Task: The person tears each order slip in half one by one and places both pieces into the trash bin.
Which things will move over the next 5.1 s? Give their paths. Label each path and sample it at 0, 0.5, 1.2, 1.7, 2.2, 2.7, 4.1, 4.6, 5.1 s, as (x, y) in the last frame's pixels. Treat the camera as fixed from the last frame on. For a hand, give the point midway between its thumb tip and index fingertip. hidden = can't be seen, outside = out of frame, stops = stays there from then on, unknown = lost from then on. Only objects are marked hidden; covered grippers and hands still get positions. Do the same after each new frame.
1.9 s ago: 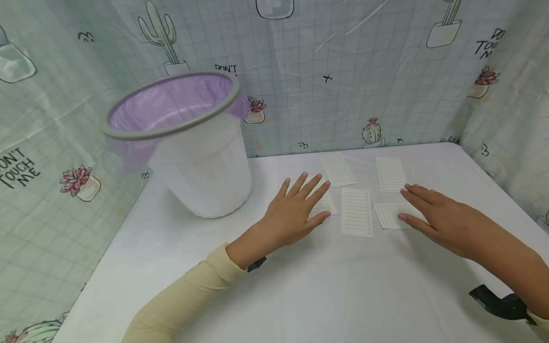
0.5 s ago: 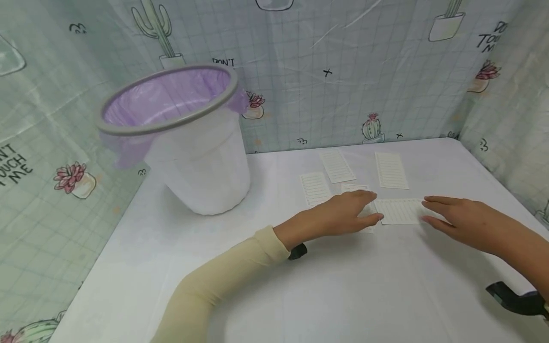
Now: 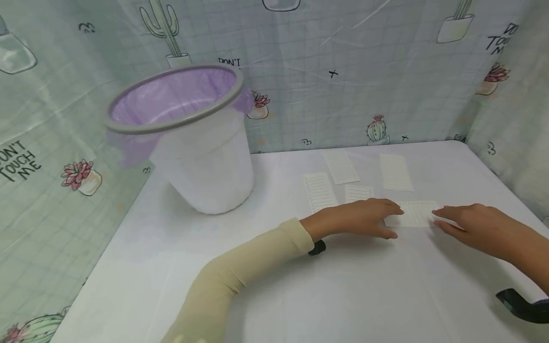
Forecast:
white lined order slip: (411, 213) (407, 213) (413, 214) (413, 212) (413, 201) (411, 193) (352, 177) (342, 173) (327, 167)
left hand: (399, 226) (394, 233) (406, 221) (405, 217) (409, 203) (406, 186) (344, 164) (333, 158) (319, 150)
right hand: (438, 223) (428, 232) (424, 224) (422, 218) (424, 205) (415, 189) (353, 167) (343, 161) (329, 156)

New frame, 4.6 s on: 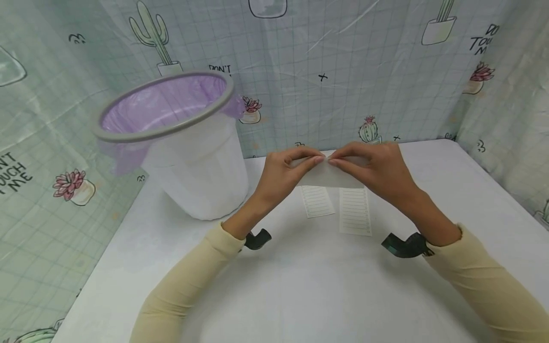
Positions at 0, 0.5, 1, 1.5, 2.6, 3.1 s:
white lined order slip: (327, 174) (312, 170) (297, 167) (288, 157) (264, 144) (247, 121)
left hand: (322, 160) (308, 153) (292, 146) (276, 139) (250, 126) (226, 94)
right hand: (332, 163) (318, 157) (304, 151) (301, 143) (277, 129) (279, 107)

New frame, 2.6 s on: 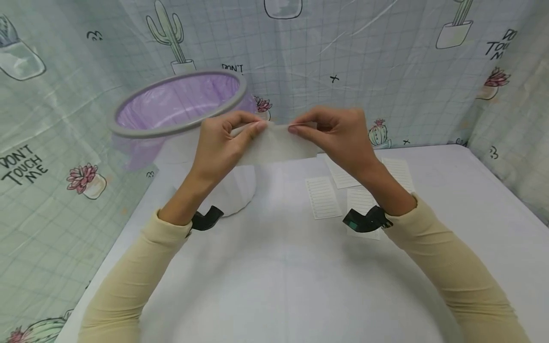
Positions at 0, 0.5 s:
white lined order slip: (277, 144) (262, 121)
left hand: (264, 126) (243, 94)
right hand: (291, 129) (295, 108)

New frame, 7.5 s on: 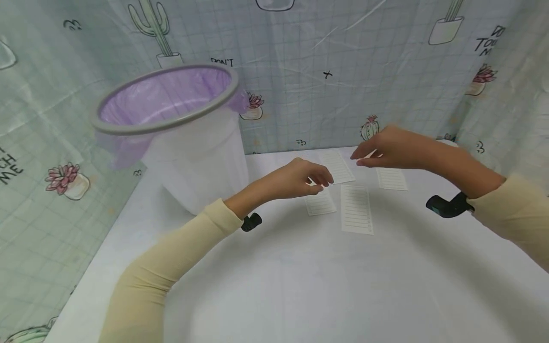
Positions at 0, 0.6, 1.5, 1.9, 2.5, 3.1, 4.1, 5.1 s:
white lined order slip: (356, 209) (356, 209) (351, 208) (349, 206) (349, 202) (348, 202) (349, 191) (348, 183)
left hand: (325, 187) (336, 193) (344, 194) (345, 195) (345, 200) (343, 198) (343, 185) (341, 174)
right hand: (355, 167) (351, 209) (345, 215) (345, 216) (344, 215) (353, 209) (359, 190) (356, 176)

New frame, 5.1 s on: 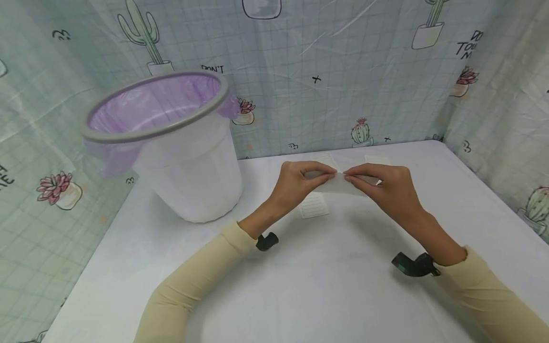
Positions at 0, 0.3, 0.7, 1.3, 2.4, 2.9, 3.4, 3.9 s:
white lined order slip: (340, 184) (337, 183) (331, 183) (325, 179) (326, 175) (311, 174) (334, 155) (333, 151)
left hand: (333, 176) (332, 172) (326, 169) (321, 164) (314, 161) (299, 158) (276, 147) (274, 148)
right hand: (347, 177) (343, 173) (335, 171) (333, 170) (335, 164) (321, 161) (337, 141) (333, 136)

